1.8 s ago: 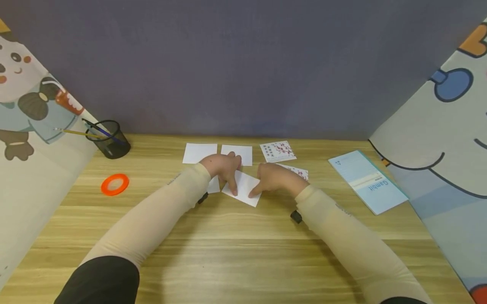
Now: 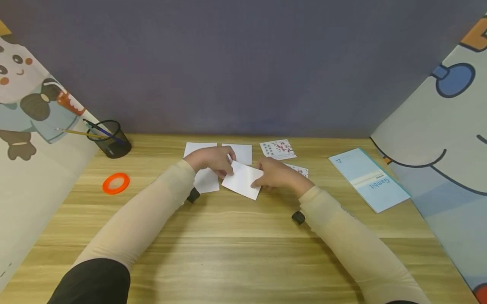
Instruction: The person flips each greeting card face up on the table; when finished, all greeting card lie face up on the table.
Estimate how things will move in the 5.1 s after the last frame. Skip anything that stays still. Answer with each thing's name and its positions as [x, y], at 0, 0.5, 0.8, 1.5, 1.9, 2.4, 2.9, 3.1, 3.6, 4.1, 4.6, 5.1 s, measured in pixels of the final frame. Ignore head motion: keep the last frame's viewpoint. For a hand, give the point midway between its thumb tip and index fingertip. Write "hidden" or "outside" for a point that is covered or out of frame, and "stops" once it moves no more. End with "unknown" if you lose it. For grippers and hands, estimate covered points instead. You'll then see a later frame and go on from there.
white greeting card with red blossom print: [243, 180] [242, 172] [243, 170] [247, 161] [248, 157] [249, 152] [252, 146] [252, 146] [253, 142] stops
left hand: [235, 168] [233, 160] [233, 158] [236, 150] [237, 148] [239, 145] [241, 140] [241, 140] [241, 137] [241, 137] [241, 138] [241, 142]
right hand: [257, 179] [255, 169] [256, 166] [261, 154] [264, 150] [266, 145] [267, 145] [267, 144] [269, 143] [270, 141] stops

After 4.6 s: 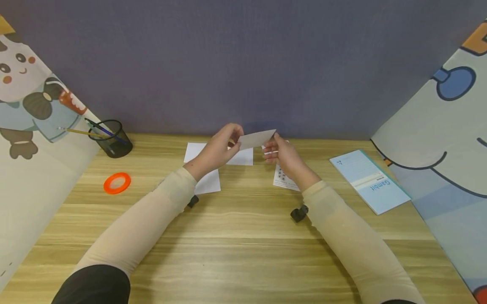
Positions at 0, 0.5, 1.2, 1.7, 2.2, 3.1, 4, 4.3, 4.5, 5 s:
white greeting card with red blossom print: [256, 139] [256, 141] [258, 144] [258, 148] [258, 153] [256, 155] [251, 154] [250, 158] [249, 163] [249, 171]
left hand: [243, 139] [243, 142] [242, 149] [242, 153] [242, 154] [240, 156] [236, 139] [235, 149] [236, 156] [237, 167]
right hand: [272, 140] [272, 138] [274, 141] [274, 144] [272, 152] [273, 155] [270, 150] [267, 153] [266, 156] [263, 162]

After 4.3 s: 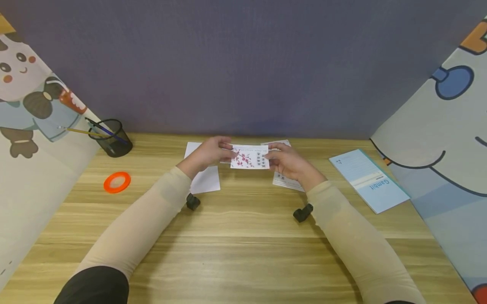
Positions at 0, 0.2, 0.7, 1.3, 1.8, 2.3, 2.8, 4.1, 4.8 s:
white greeting card with red blossom print: [250, 157] [249, 162] [249, 171] [247, 178] [247, 180] stops
white greeting card with red blossom print: [226, 160] [226, 160] [226, 160] [226, 160] [226, 160] [226, 160] [226, 160] [226, 160] [237, 154]
left hand: [235, 149] [236, 155] [237, 166] [237, 176] [237, 179] [237, 179] [237, 179] [234, 150] [235, 153]
right hand: [267, 152] [266, 155] [262, 162] [259, 168] [257, 169] [257, 169] [257, 169] [253, 153] [250, 158]

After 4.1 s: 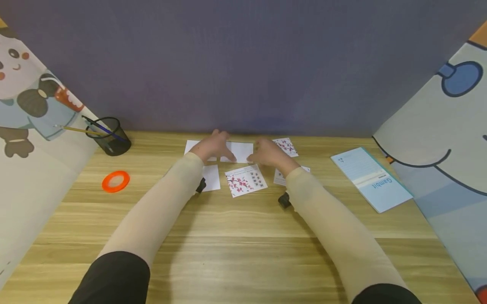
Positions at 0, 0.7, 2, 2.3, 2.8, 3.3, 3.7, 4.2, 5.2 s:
left hand: [234, 149] [235, 152] [234, 149] [234, 148] [234, 147] [234, 146] [232, 145] [232, 146] [229, 138]
right hand: [253, 151] [250, 157] [251, 151] [251, 151] [251, 152] [249, 155] [249, 152] [252, 148] [257, 142]

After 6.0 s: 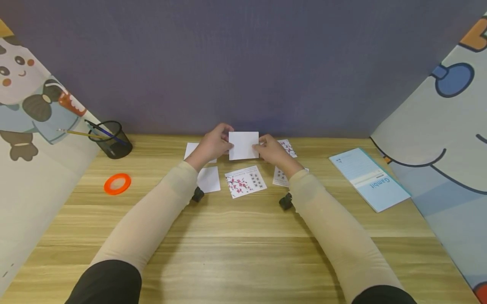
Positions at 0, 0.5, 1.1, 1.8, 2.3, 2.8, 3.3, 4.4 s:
left hand: [235, 138] [236, 136] [236, 136] [238, 141] [239, 147] [240, 152] [240, 156] [247, 150]

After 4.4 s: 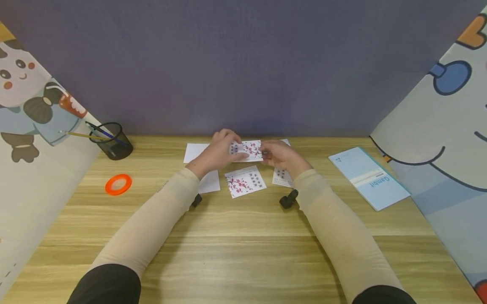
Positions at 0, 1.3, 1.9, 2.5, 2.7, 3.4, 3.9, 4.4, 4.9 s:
white greeting card with red blossom print: [246, 151] [242, 150] [239, 149] [240, 152] [240, 153] [240, 154] [240, 155] [241, 155] [236, 157]
left hand: [246, 150] [230, 145] [227, 148] [228, 152] [229, 151] [231, 152] [232, 152] [233, 151] [218, 146]
right hand: [261, 146] [259, 143] [255, 143] [253, 142] [252, 145] [250, 149] [250, 151] [251, 149] [239, 145]

